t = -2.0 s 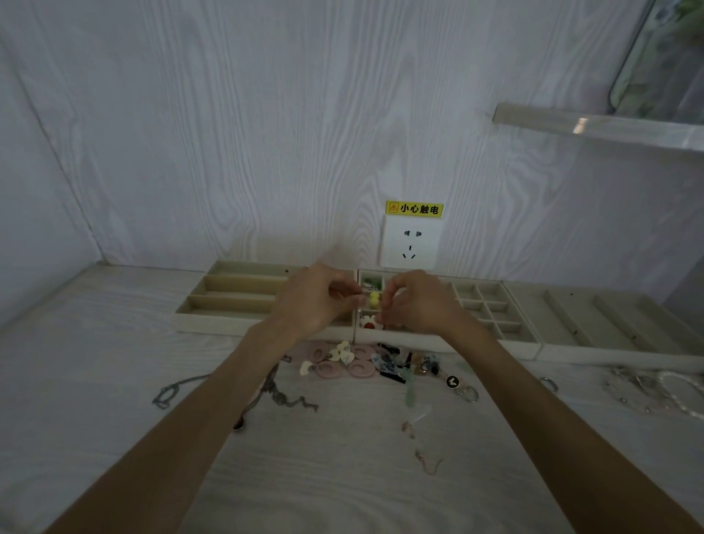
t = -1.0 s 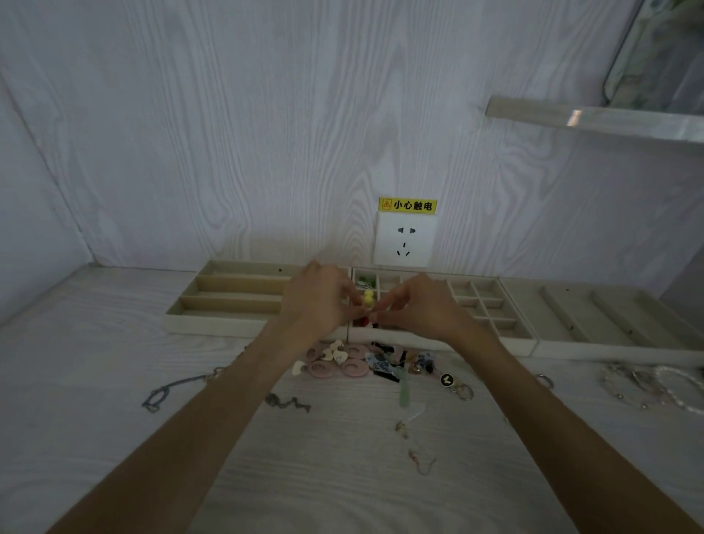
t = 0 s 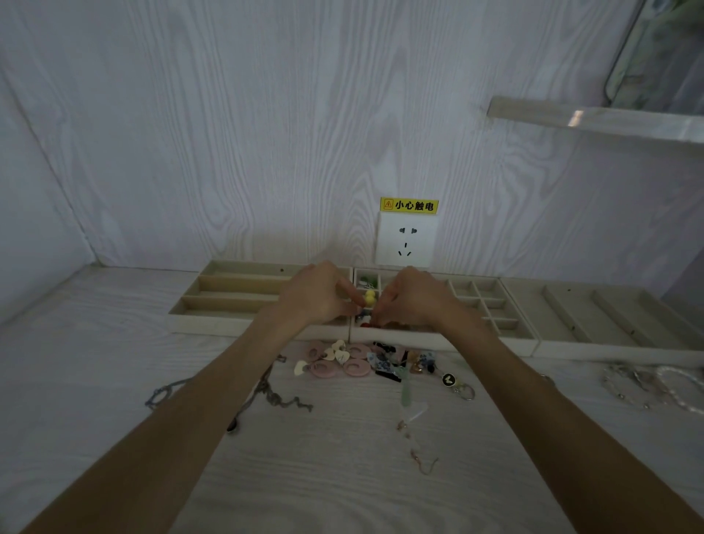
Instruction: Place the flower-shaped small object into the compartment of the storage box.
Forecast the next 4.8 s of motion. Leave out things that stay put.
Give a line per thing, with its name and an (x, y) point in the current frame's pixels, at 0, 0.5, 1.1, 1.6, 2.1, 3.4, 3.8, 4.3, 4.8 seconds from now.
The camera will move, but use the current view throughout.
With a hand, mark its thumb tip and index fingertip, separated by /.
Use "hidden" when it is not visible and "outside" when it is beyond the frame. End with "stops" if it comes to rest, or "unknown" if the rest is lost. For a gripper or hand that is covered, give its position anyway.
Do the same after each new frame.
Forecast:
left hand: (362, 308)/(366, 301) (345, 302)/(365, 294) (348, 301)/(370, 288) (348, 311)/(373, 300) (340, 292)/(354, 287) (341, 305)/(368, 303) (345, 301)/(364, 298) stops
right hand: (369, 322)/(378, 313) (398, 297)/(379, 300) (399, 314)/(365, 302) (400, 312)/(365, 304) (363, 308)/(357, 294) (352, 312)/(358, 302) (411, 307)/(376, 298) (404, 318)/(366, 303) (402, 316)/(369, 307)

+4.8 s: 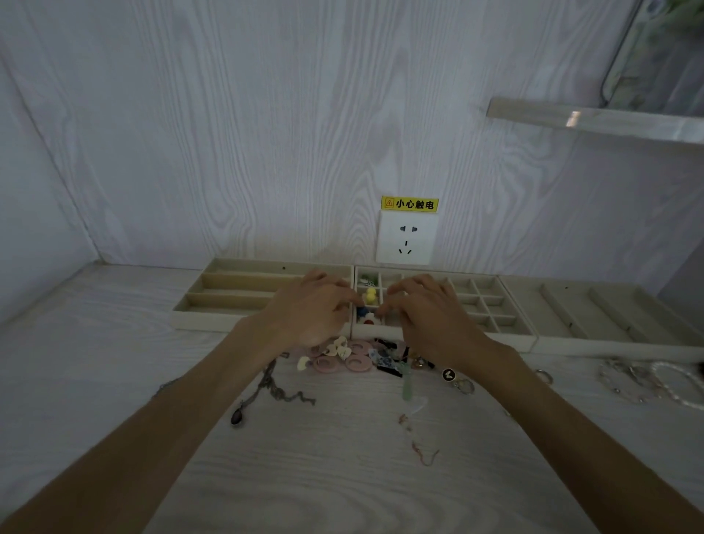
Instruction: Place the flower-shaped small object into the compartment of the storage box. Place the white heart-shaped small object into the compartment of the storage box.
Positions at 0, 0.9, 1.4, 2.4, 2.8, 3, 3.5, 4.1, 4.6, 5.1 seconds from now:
white heart earring with pink hoop: (354, 360) (354, 360) (344, 357) (380, 284) (394, 246) (399, 260) (399, 277) stops
left hand: (346, 298)/(365, 296) (343, 295)/(355, 281) (312, 340)/(325, 336) (382, 277)/(386, 278) (400, 247)/(396, 244) (399, 263)/(394, 260) (401, 277)/(395, 272) (376, 277)/(398, 280) (374, 273)/(386, 282) (374, 272)/(390, 272)
right hand: (403, 312)/(370, 304) (385, 315)/(377, 306) (344, 348)/(339, 346) (390, 272)/(380, 269) (391, 230)/(392, 235) (395, 250)/(398, 252) (398, 271)/(405, 278) (392, 275)/(393, 276) (394, 271)/(394, 269) (408, 268)/(397, 262)

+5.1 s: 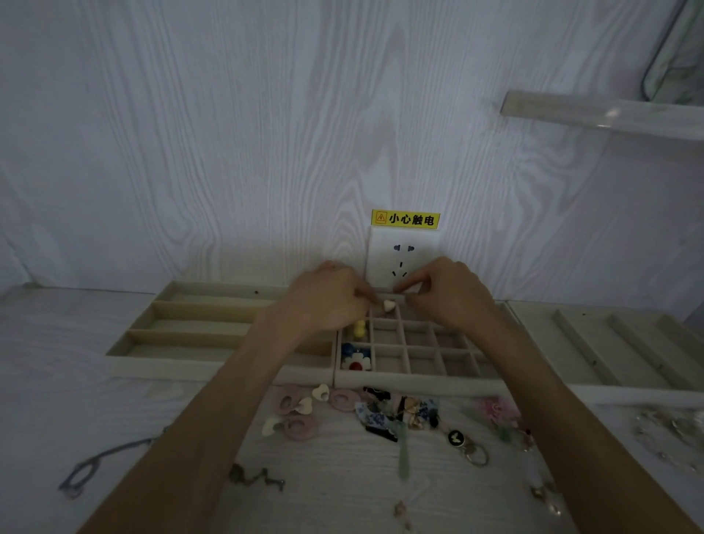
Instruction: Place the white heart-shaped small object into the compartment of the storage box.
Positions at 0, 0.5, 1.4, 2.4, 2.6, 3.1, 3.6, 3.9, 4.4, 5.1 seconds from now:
white heart earring with pink hoop: (338, 397) (338, 397) (336, 339) (383, 295) (382, 301) (378, 301) (380, 304) stops
left hand: (364, 299)/(383, 299) (273, 412)/(299, 387) (325, 339)/(338, 327) (387, 278)/(382, 273) (382, 286)/(381, 278) (381, 289)/(379, 277) (386, 294)/(386, 284) (382, 299)/(383, 282) (365, 299)/(390, 286) (366, 295)/(385, 285)
right hand: (403, 294)/(390, 287) (336, 369)/(335, 366) (337, 345)/(324, 349) (380, 292)/(383, 288) (380, 296)/(384, 289) (376, 301)/(384, 306) (406, 295)/(388, 286) (403, 299)/(378, 290) (416, 297)/(388, 287) (413, 298)/(387, 293)

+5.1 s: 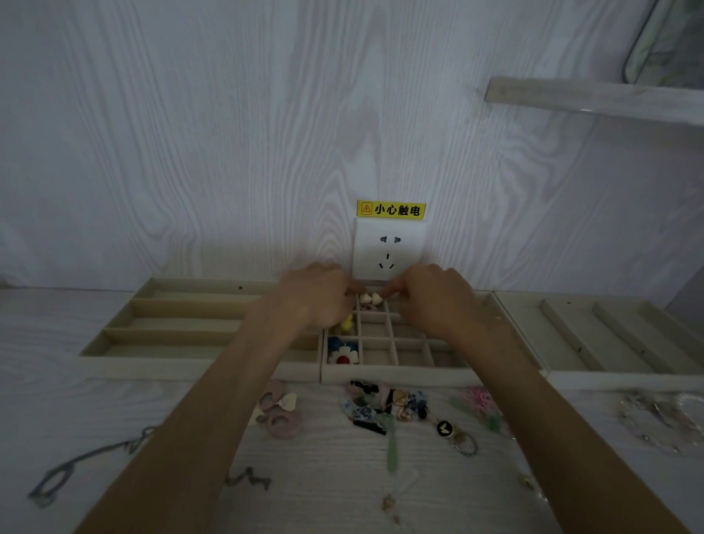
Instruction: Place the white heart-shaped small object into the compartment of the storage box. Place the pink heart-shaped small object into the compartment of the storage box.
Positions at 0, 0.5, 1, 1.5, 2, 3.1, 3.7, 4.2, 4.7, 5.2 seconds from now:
white heart earring with pink hoop: (277, 400) (277, 400) (277, 400) (277, 400) (277, 400) (296, 424) (388, 337) (385, 278) (382, 285) (375, 319)
left hand: (353, 288)/(372, 277) (353, 286)/(371, 281) (354, 289)/(373, 281) (353, 289)/(370, 283) (343, 260)/(358, 247) (296, 420)/(304, 408) (347, 318)/(362, 304) (386, 294)/(382, 276) (381, 283)/(377, 279) (374, 313)/(377, 300)
right hand: (400, 290)/(375, 285) (399, 293)/(377, 286) (400, 293)/(376, 287) (396, 296)/(376, 286) (402, 273)/(380, 268) (309, 364)/(287, 376) (389, 330)/(385, 308) (381, 277)/(387, 268) (389, 276)/(390, 267) (377, 319)/(381, 303)

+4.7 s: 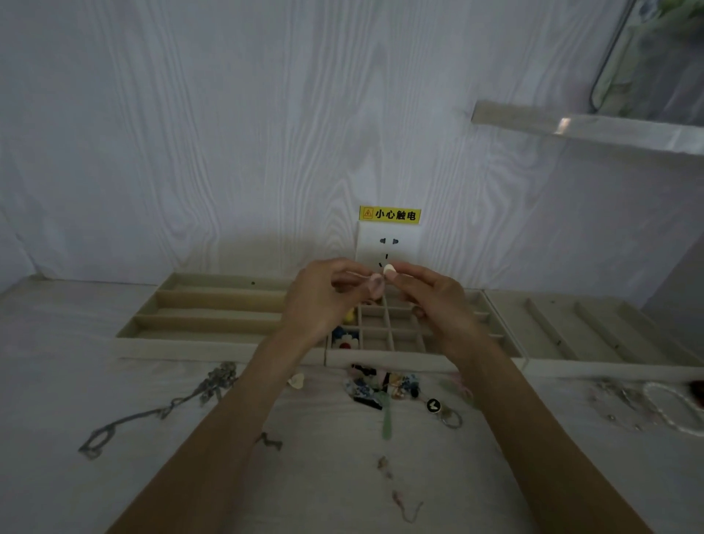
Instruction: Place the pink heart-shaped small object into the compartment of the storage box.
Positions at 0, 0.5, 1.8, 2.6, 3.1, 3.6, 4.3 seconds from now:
white heart earring with pink hoop: (381, 281) (375, 312) (374, 314) stops
white heart earring with pink hoop: (295, 381) (295, 381) (295, 381) (281, 385) (272, 395) (356, 280) (380, 300)
left hand: (380, 279)/(377, 276) (374, 306)/(376, 295) (366, 297)/(358, 316) (279, 373)/(296, 360) (290, 395)/(316, 366) (356, 275)/(354, 269) (384, 313)/(381, 305)
right hand: (387, 273)/(388, 265) (377, 312)/(380, 299) (378, 310)/(378, 306) (303, 374)/(289, 361) (288, 376)/(284, 365) (375, 253)/(371, 282) (381, 293)/(384, 296)

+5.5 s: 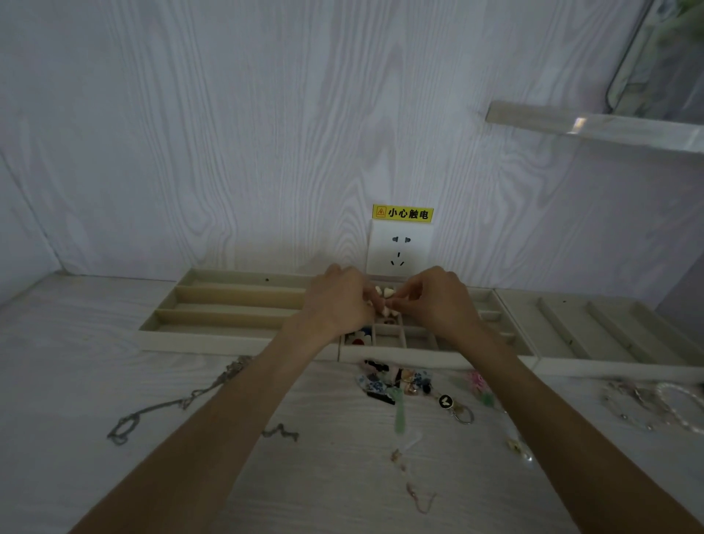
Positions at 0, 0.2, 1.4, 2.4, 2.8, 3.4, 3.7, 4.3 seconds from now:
left hand: (375, 304)/(388, 303) (387, 309)/(389, 296) (372, 304)/(388, 305) (379, 303)/(392, 291) (372, 305)/(392, 291) (372, 302)/(386, 288) (370, 299)/(385, 292) (369, 300)/(380, 294)
right hand: (385, 297)/(391, 296) (384, 297)/(389, 302) (414, 308)/(379, 304) (411, 322)/(386, 297) (387, 303)/(383, 294) (390, 301)/(397, 299) (415, 302)/(381, 281) (423, 317)/(385, 302)

